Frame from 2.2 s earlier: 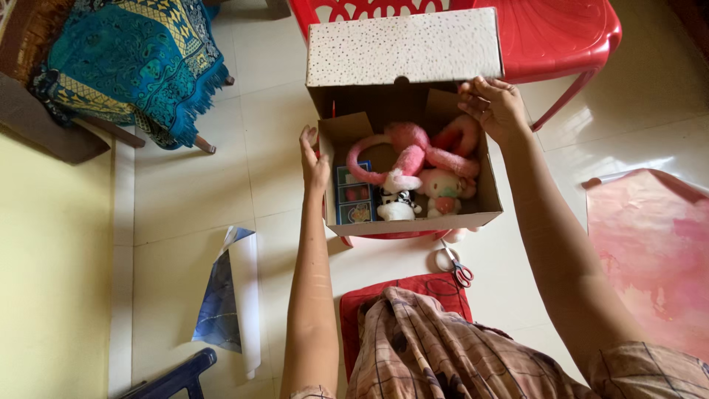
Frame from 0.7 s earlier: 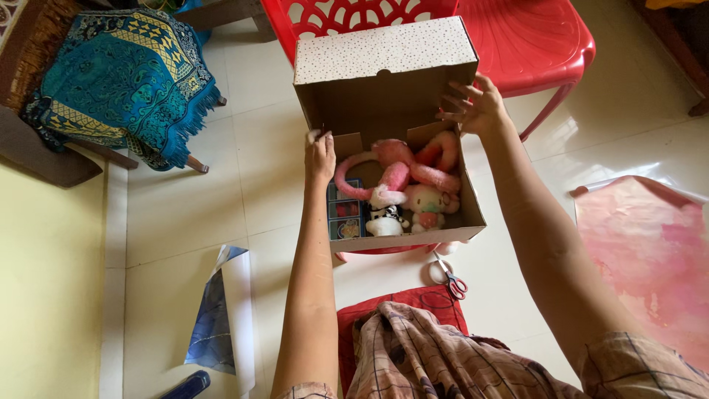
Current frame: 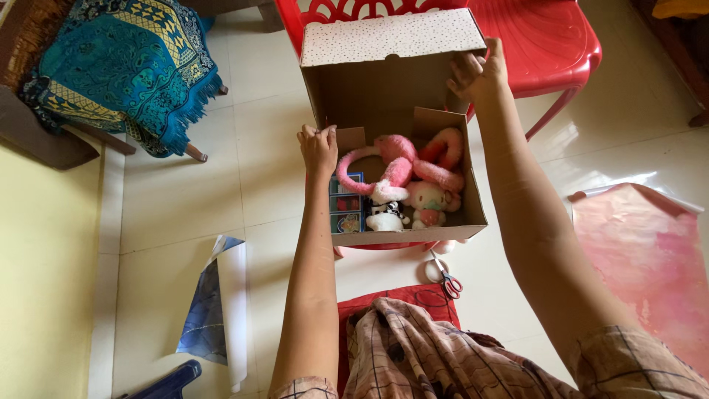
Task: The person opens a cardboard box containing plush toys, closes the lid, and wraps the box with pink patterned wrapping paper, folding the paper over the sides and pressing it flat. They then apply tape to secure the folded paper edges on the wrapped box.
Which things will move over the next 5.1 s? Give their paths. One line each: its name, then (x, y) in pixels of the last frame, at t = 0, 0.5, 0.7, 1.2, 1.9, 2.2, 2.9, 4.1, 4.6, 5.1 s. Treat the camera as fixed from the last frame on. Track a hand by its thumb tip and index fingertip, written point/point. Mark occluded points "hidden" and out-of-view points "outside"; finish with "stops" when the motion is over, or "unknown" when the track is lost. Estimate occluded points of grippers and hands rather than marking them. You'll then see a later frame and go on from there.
white speckled cardboard box: (394, 135) (397, 142) (398, 142) (396, 140) (399, 145) (392, 156) (401, 162) (389, 138) (387, 139) (383, 139)
left hand: (332, 130)/(332, 127) (323, 130)/(322, 128) (325, 136)/(325, 126) (325, 140)/(327, 123) (322, 168)/(322, 156) (321, 178)/(303, 153) (311, 193)/(301, 195) (285, 125)/(304, 131) (295, 164)/(304, 161) (302, 175)/(300, 158)
right hand: (485, 40)/(475, 52) (477, 100)/(474, 103) (477, 101)/(477, 101) (461, 79)/(457, 81) (469, 123)/(468, 120) (464, 149)/(457, 150) (476, 205)/(474, 209) (467, 186)/(471, 196) (492, 142)/(484, 143) (447, 157)/(447, 132)

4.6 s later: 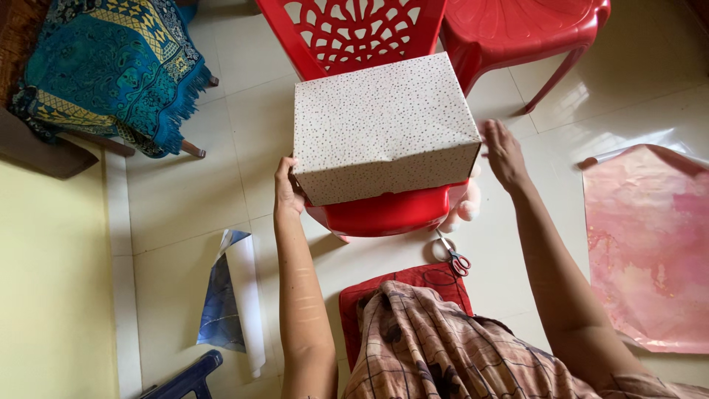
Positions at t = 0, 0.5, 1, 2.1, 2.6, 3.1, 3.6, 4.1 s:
white speckled cardboard box: (384, 127) (379, 128) (386, 123) (383, 120) (326, 125) (229, 158) (202, 170) (172, 184)
pink patterned wrapping paper: (649, 248) (649, 248) (649, 248) (649, 248) (649, 248) (649, 248) (642, 84) (642, 82)
left hand: (293, 161)/(302, 157) (301, 171)/(298, 154) (399, 141)/(372, 111) (414, 124)/(379, 107) (376, 116)/(347, 105) (280, 128)/(246, 107) unknown
right hand: (491, 123)/(484, 123) (445, 142)/(444, 116) (461, 142)/(455, 114) (459, 144)/(462, 111) (401, 155)/(402, 116) (472, 141)/(482, 125) (558, 193)/(573, 174) (537, 134)/(537, 140)

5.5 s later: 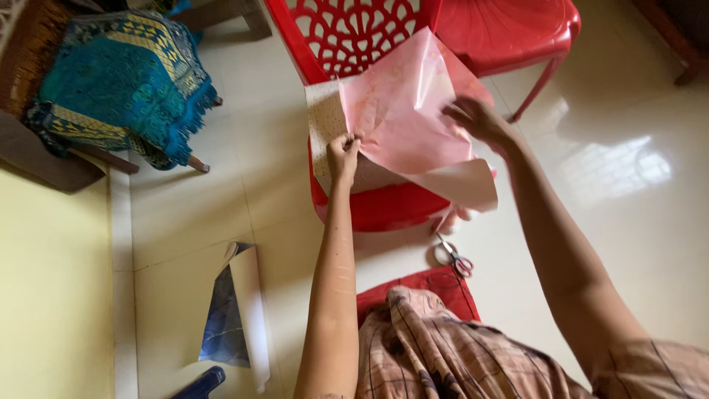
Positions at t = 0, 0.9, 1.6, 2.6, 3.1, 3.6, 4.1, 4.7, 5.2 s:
pink patterned wrapping paper: (412, 116) (467, 102) (395, 108) (379, 104) (385, 100) (378, 92) (386, 96) (377, 96) (378, 105)
left hand: (360, 144)/(363, 139) (357, 144)/(354, 139) (266, 144)/(267, 149) (355, 146)/(337, 128) (395, 145)/(380, 120) (398, 168)/(396, 134) (380, 138)/(397, 130) (361, 151)/(368, 139) (309, 182)/(320, 174)
right hand: (448, 112)/(445, 114) (541, 112)/(561, 107) unknown

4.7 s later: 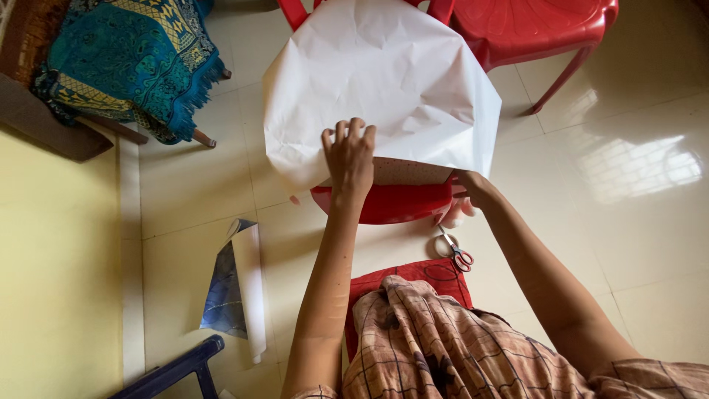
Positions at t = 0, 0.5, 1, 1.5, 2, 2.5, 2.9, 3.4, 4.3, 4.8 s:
pink patterned wrapping paper: (379, 91) (384, 100) (544, 75) (461, 105) (400, 123) (413, 124) (399, 130) (411, 128) (341, 137) (393, 135)
left hand: (360, 146)/(368, 133) (305, 177)/(316, 168) (500, 214)/(510, 168) (249, 187)/(264, 174) (249, 191)/(229, 182) (270, 149)/(269, 137) (263, 169)/(262, 158) (297, 128)/(291, 120) (280, 230)/(243, 240) (379, 151)/(357, 123)
right hand: (445, 157)/(443, 159) (527, 131)/(509, 121) (458, 5)/outside (342, 182)/(332, 177) (369, 209)/(366, 203) (382, 205)/(385, 199) (414, 191)/(409, 183) (480, 182)/(478, 174) (461, 51)/(441, 35) (466, 44)/(483, 22)

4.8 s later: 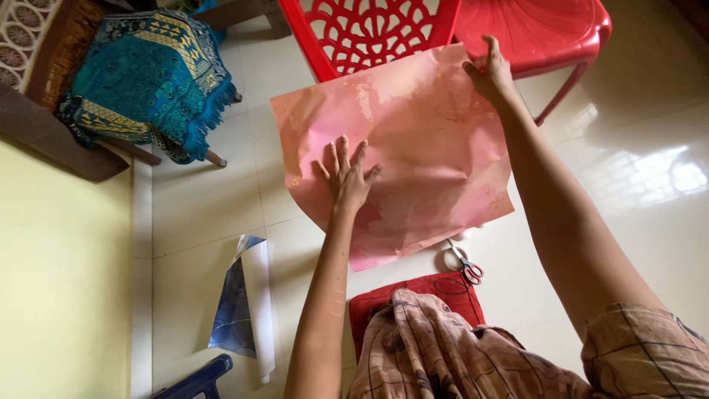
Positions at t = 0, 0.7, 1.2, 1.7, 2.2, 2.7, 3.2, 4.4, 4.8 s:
pink patterned wrapping paper: (397, 153) (390, 160) (385, 149) (380, 137) (379, 135) (376, 135) (377, 140) (375, 138) (379, 166)
left hand: (383, 168)/(363, 142) (298, 163)/(287, 171) (298, 160)/(289, 157) (327, 149)/(292, 136) (382, 163)/(363, 134) (320, 153)/(280, 158) (313, 161)/(296, 172) (295, 165)/(295, 169) (299, 199)/(297, 195)
right hand: (466, 67)/(481, 48) (478, 128)/(477, 131) (476, 101)/(474, 111) (464, 144)/(468, 148) (413, 165)/(423, 132) (403, 167)/(408, 138) (447, 170)/(473, 170) (456, 147)/(455, 150) (474, 168)/(476, 181)

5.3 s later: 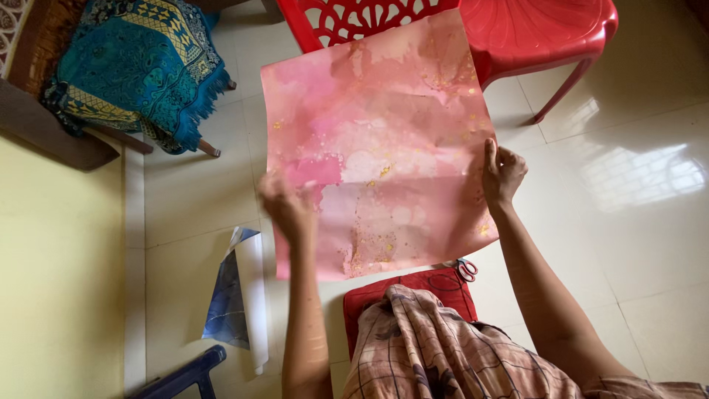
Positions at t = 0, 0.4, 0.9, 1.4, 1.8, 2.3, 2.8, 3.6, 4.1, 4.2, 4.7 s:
pink patterned wrapping paper: (377, 153) (375, 148) (377, 138) (378, 143) (382, 144) (383, 141) (380, 140) (380, 140) (376, 139) (378, 139) (386, 153)
left hand: (321, 189)/(295, 175) (399, 226)/(380, 171) (355, 232)/(337, 174) (330, 220)/(278, 190) (308, 218)/(268, 198) (311, 229)/(273, 204) (298, 215)/(273, 215) (389, 216)/(421, 174) (390, 218)/(421, 172) (394, 223)/(420, 174) (324, 173)/(302, 171)
right hand: (491, 141)/(501, 170) (476, 149)/(495, 144) (417, 224)/(417, 175) (471, 170)/(498, 164) (485, 175)/(501, 168) (435, 219)/(442, 183) (456, 224)/(464, 187) (482, 219)/(482, 210) (467, 188)/(465, 177) (427, 194)/(429, 170) (416, 197)/(422, 163)

